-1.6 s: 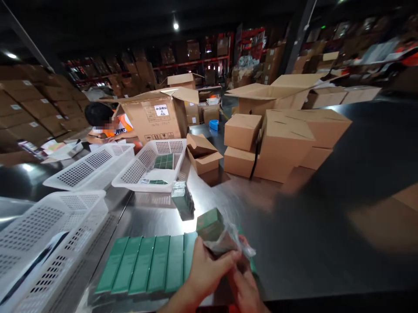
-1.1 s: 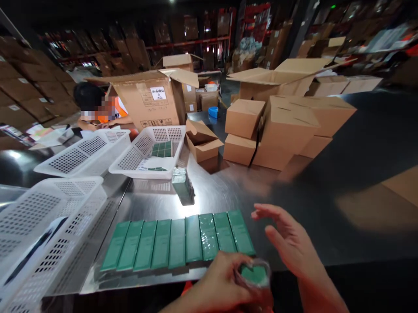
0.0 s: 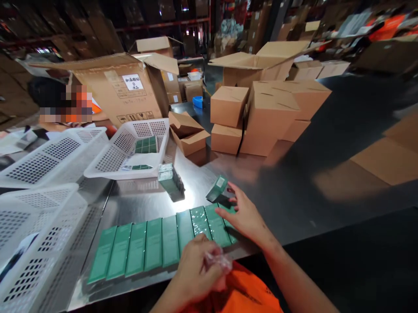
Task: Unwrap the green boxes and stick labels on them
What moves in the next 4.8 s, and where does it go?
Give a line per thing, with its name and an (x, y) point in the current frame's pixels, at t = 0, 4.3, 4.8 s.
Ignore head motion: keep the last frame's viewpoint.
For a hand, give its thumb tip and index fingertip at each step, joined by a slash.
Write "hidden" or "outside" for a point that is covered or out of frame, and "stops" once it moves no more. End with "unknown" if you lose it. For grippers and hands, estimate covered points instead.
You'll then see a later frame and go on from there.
green box: (220, 191) (239, 212) (239, 212)
green box: (170, 184) (128, 269) (157, 258)
clear plastic wrapper: hidden (134, 256) (162, 246)
left hand: (220, 266)/(225, 269) (106, 253)/(137, 232) (146, 237)/(166, 226)

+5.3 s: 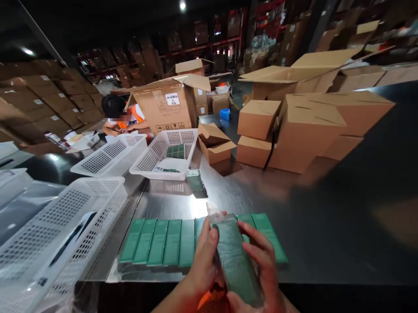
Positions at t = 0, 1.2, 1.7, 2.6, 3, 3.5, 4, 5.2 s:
green box: (235, 261) (230, 235) (232, 238) (227, 232) (234, 236) (307, 243) (287, 237) (276, 235)
clear plastic wrapper: (231, 248) (228, 240) (230, 241) (227, 239) (232, 243) (202, 254) (201, 237) hidden
left hand: (213, 228)/(224, 218) (220, 245)/(220, 252) (231, 253)/(217, 241) (224, 243)/(220, 245) (223, 249)/(229, 246) (203, 259)/(190, 273) (206, 248)/(197, 269) (179, 245)/(176, 254)
right hand: (233, 287)/(241, 246) (235, 248)/(238, 240) (242, 256)/(240, 248) (245, 249)/(242, 250) (234, 252)/(242, 225) (305, 217)/(300, 212) (279, 267)/(270, 242) (262, 266)/(258, 238)

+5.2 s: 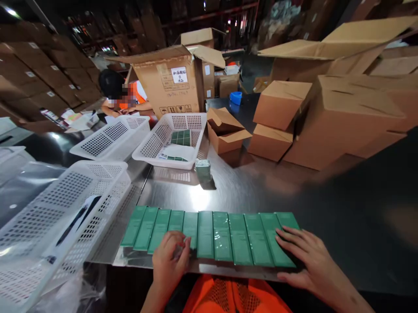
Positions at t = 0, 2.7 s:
green box: (292, 235) (300, 242)
green box: (204, 171) (320, 243)
left hand: (188, 239)/(185, 248) (246, 290)/(233, 284)
right hand: (276, 265)/(273, 237) (314, 215)/(308, 211)

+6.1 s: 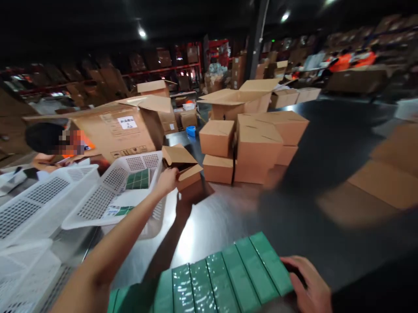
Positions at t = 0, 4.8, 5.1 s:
small open cardboard carton: (184, 169) (348, 209) (348, 209)
small lidded cardboard carton: (259, 142) (260, 135) (257, 153)
right hand: (290, 268)/(282, 260) (241, 147)/(262, 134) (306, 146)/(272, 150)

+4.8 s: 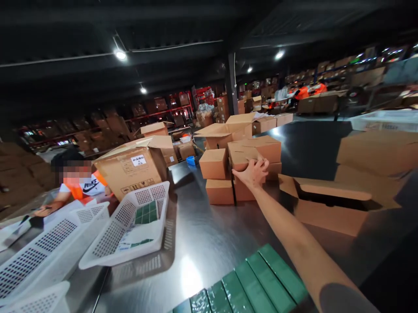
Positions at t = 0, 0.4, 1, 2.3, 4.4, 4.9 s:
small lidded cardboard carton: (246, 159) (245, 172) (200, 231) (202, 230) (200, 231) (198, 233)
right hand: (234, 169)/(247, 158) (274, 163)/(255, 169) (216, 216)/(219, 205) (191, 234)/(179, 234) (205, 219)/(219, 220) (220, 218)/(224, 230)

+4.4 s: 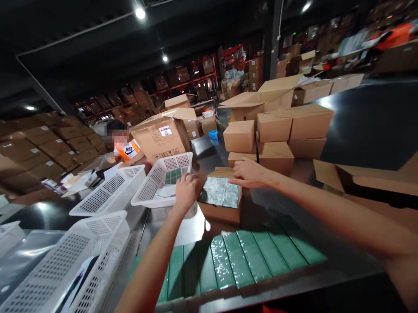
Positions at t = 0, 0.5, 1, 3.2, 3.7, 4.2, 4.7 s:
small open cardboard carton: (369, 196) (369, 196) (369, 196) (364, 180) (326, 181) stops
small lidded cardboard carton: (221, 197) (218, 199) (219, 204) (166, 171) stops
wrapped green box: hidden hidden hidden (232, 217) (230, 216) (234, 218) (218, 239)
left hand: (199, 188)/(204, 186) (205, 177)/(204, 188) (209, 179)/(207, 187) (155, 232)/(131, 230) (172, 262)/(154, 255) (183, 274)/(170, 261) (201, 228)/(196, 222)
right hand: (228, 185)/(241, 188) (242, 187)/(245, 198) unknown

